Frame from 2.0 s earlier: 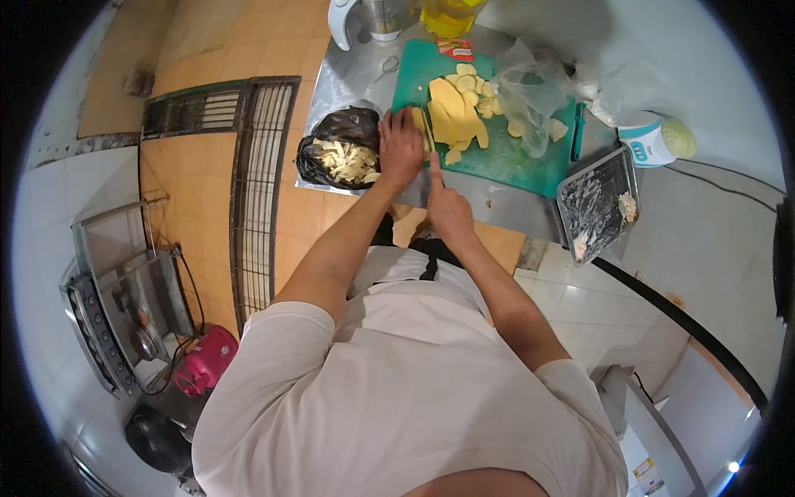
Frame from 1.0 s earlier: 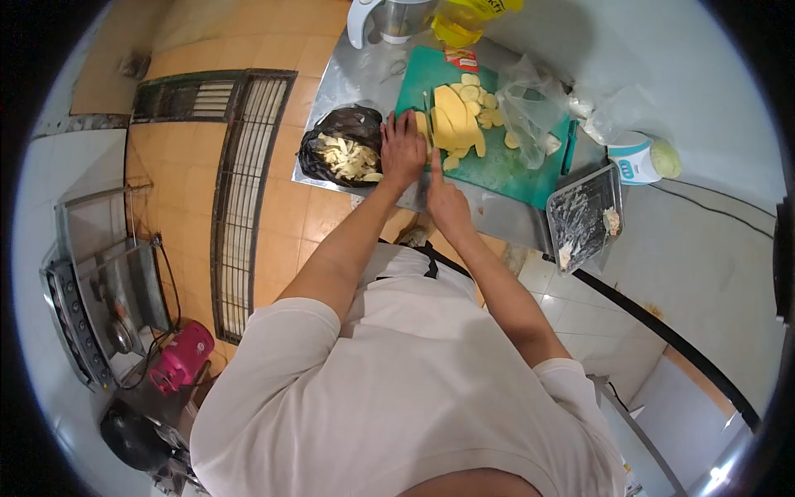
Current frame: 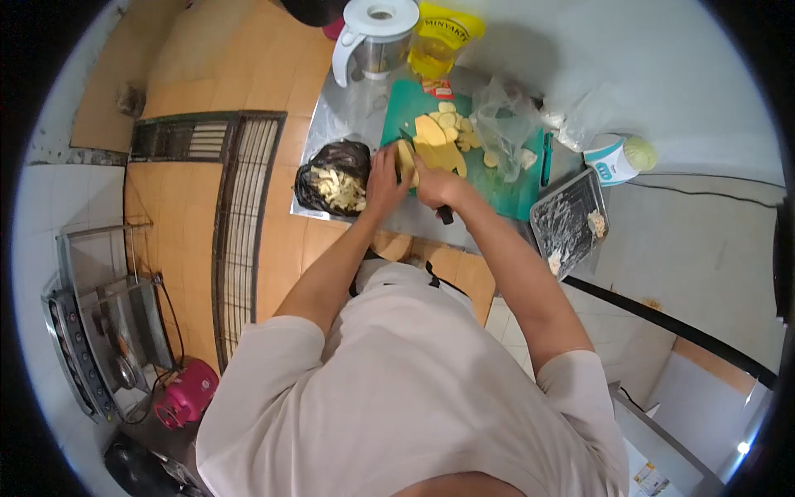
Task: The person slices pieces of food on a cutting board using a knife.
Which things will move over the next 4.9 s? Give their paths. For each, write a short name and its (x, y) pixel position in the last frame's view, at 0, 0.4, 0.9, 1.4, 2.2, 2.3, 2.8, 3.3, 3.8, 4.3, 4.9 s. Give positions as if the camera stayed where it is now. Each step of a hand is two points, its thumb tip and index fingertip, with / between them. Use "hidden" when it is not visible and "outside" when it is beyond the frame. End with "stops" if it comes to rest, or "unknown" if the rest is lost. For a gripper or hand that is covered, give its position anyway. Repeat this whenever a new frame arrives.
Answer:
black-handled kitchen knife: (415, 159) (411, 148) (412, 143) (417, 128) (429, 171) (430, 174) (421, 164) (426, 184) (429, 192) stops
peeled yellow sweet potato chunk: (406, 163) (395, 138) (399, 140) (403, 143) (414, 160) (415, 160) (407, 148) (415, 132) stops
left hand: (409, 169)/(392, 144) (403, 163)/(390, 139) (409, 160)/(391, 133) (412, 161)/(394, 135) (419, 180)/(404, 151) (419, 180)/(404, 151) (409, 164)/(390, 137) (464, 175)/(469, 152) (462, 173)/(466, 150) (462, 169)/(467, 140) (460, 170)/(466, 141)
right hand: (425, 194)/(422, 159) (411, 161)/(412, 149) (420, 161)/(423, 147) (438, 132)/(452, 141) (442, 202)/(440, 178) (442, 211)/(442, 182) (428, 198)/(435, 193) (432, 203)/(438, 211) stops

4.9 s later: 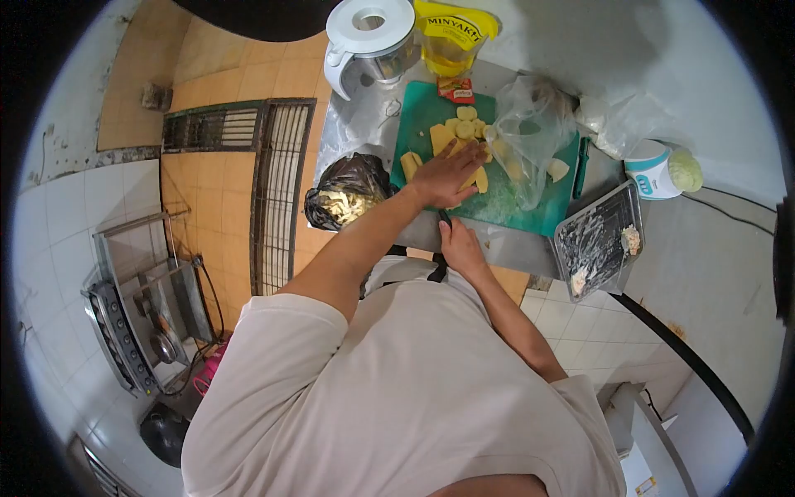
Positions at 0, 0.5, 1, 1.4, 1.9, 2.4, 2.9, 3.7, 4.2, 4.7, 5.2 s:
black-handled kitchen knife: (442, 214) (443, 219) (440, 212) (439, 205) (442, 212) (440, 206) (439, 200) (438, 195) (438, 195) (435, 192) (429, 184)
left hand: (476, 190)/(484, 156) (473, 194)/(484, 161) (470, 188)/(484, 158) (468, 182)/(483, 155) (470, 190)/(486, 166) (464, 178)/(468, 167) (462, 161)/(462, 149) (461, 164)/(461, 152) (457, 159)/(458, 148) (458, 158)/(459, 148) (415, 187)/(404, 173)

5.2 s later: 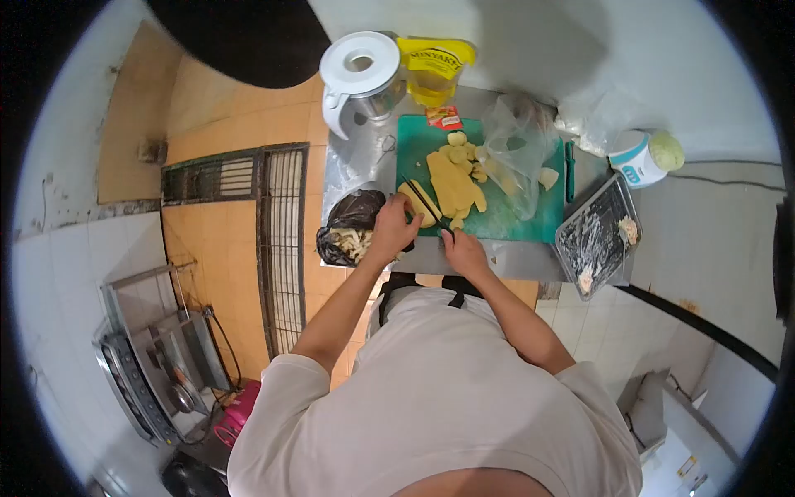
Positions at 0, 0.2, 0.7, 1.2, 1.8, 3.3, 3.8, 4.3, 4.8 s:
black-handled kitchen knife: (431, 211) (437, 217) (440, 215) (436, 217) (426, 208) (437, 214) (446, 238) stops
left hand: (420, 215)/(407, 203) (421, 212)/(402, 195) (423, 210)/(406, 189) (422, 210)/(402, 190) (421, 212)/(404, 195) (424, 208)/(415, 197) (472, 226)/(477, 208) (472, 225)/(480, 201) (468, 222)/(477, 195)
right hand: (442, 233)/(453, 240) (457, 245)/(467, 248) (455, 242)/(466, 244) (452, 243)/(463, 245) (436, 224)/(447, 229) (448, 236)/(460, 247) (449, 249)/(459, 256) stops

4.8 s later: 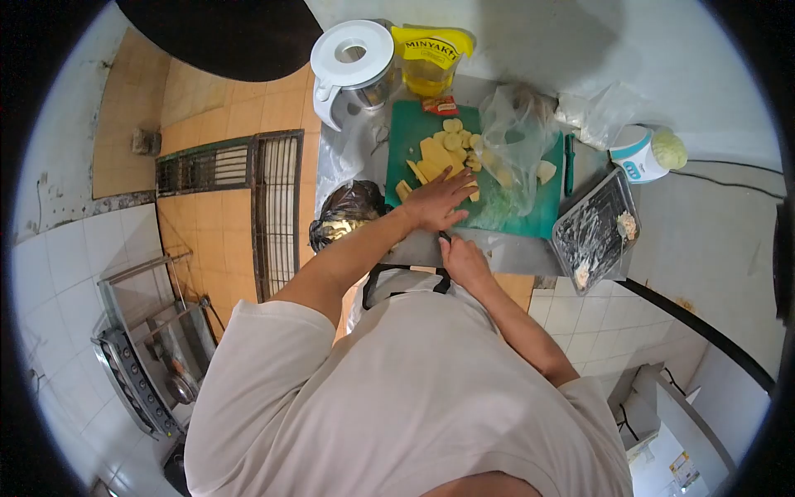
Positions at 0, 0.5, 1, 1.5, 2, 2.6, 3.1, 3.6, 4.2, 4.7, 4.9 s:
black-handled kitchen knife: (442, 232) (443, 236) (437, 231) (433, 227) (440, 232) (443, 236) (433, 222) (424, 208) stops
left hand: (464, 216)/(473, 188) (464, 222)/(476, 196) (453, 213)/(472, 196) (452, 208)/(470, 195) (455, 215)/(474, 201) (457, 220)/(475, 202) (447, 202)/(458, 191) (449, 169)/(456, 154) (446, 166)/(454, 146) (453, 173)/(465, 150) (449, 175)/(461, 150)
right hand: (440, 241)/(453, 248) (441, 243)/(452, 248) (436, 239)/(448, 249) (434, 236)/(446, 246) (439, 240)/(453, 245) (439, 242)/(453, 244) (431, 226)/(442, 233) (432, 228)/(440, 233) (434, 224)/(444, 236) (439, 224)/(448, 231) (433, 228)/(445, 236)

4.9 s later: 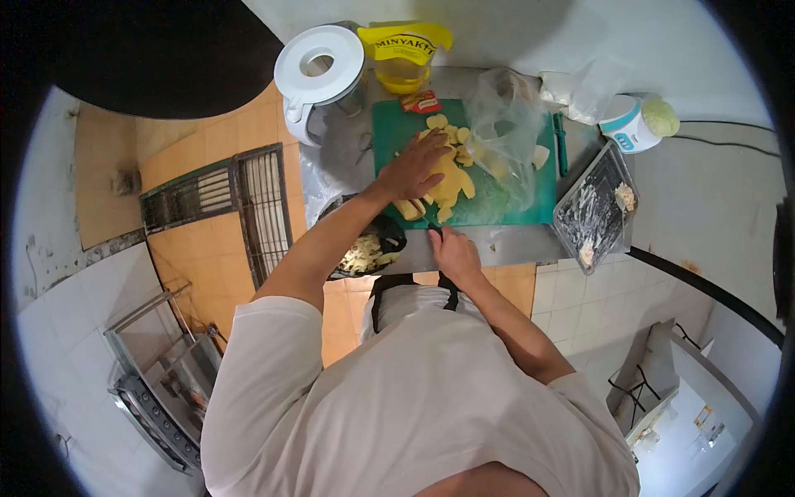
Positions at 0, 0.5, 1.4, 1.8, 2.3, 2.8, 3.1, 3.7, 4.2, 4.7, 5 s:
black-handled kitchen knife: (425, 217) (425, 216) (425, 219) (424, 218) (419, 216) (423, 220) (417, 209) (423, 221) (431, 227) (438, 235) (432, 227)
peeled yellow sweet potato chunk: (407, 209) (407, 209) (407, 209) (407, 209) (407, 213) (400, 214) (405, 218) (401, 226) (402, 225) (411, 219) (415, 219)
left hand: (441, 176)/(450, 149) (439, 177)/(446, 145) (436, 172)/(445, 141) (438, 174)/(445, 140) (413, 201)/(397, 184) (409, 205)/(384, 192) (409, 204)/(385, 190) (413, 216)/(384, 188) stops
right hand: (433, 233)/(445, 239) (430, 229)/(443, 240) (430, 230)/(442, 240) (429, 231)/(442, 242) (427, 232)/(439, 239) (452, 256)/(447, 232) (440, 231)/(433, 214) (450, 220)/(453, 211) (459, 248)/(451, 233) (466, 267)/(448, 240) (462, 263)/(446, 234)

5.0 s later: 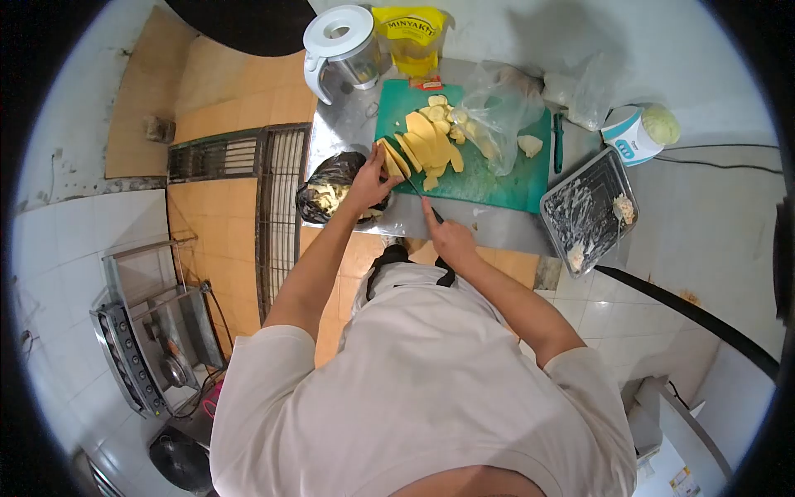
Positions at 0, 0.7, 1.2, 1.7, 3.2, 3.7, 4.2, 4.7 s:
black-handled kitchen knife: (416, 190) (413, 188) (412, 188) (398, 169) (414, 179) (407, 174) (406, 173) (390, 151)
left hand: (401, 178)/(379, 144) (395, 171)/(377, 141) (396, 173)/(375, 145) (393, 172)/(378, 145) (399, 176)/(388, 156) (400, 175)/(387, 156) (398, 176)/(388, 158) (397, 176)/(391, 161)
right hand: (440, 233)/(428, 198) (439, 235)/(428, 202) (435, 232)/(428, 198) (415, 198)/(406, 171) (430, 217)/(433, 186) (430, 214)/(420, 184) (424, 209)/(417, 180) (405, 182)/(398, 155)

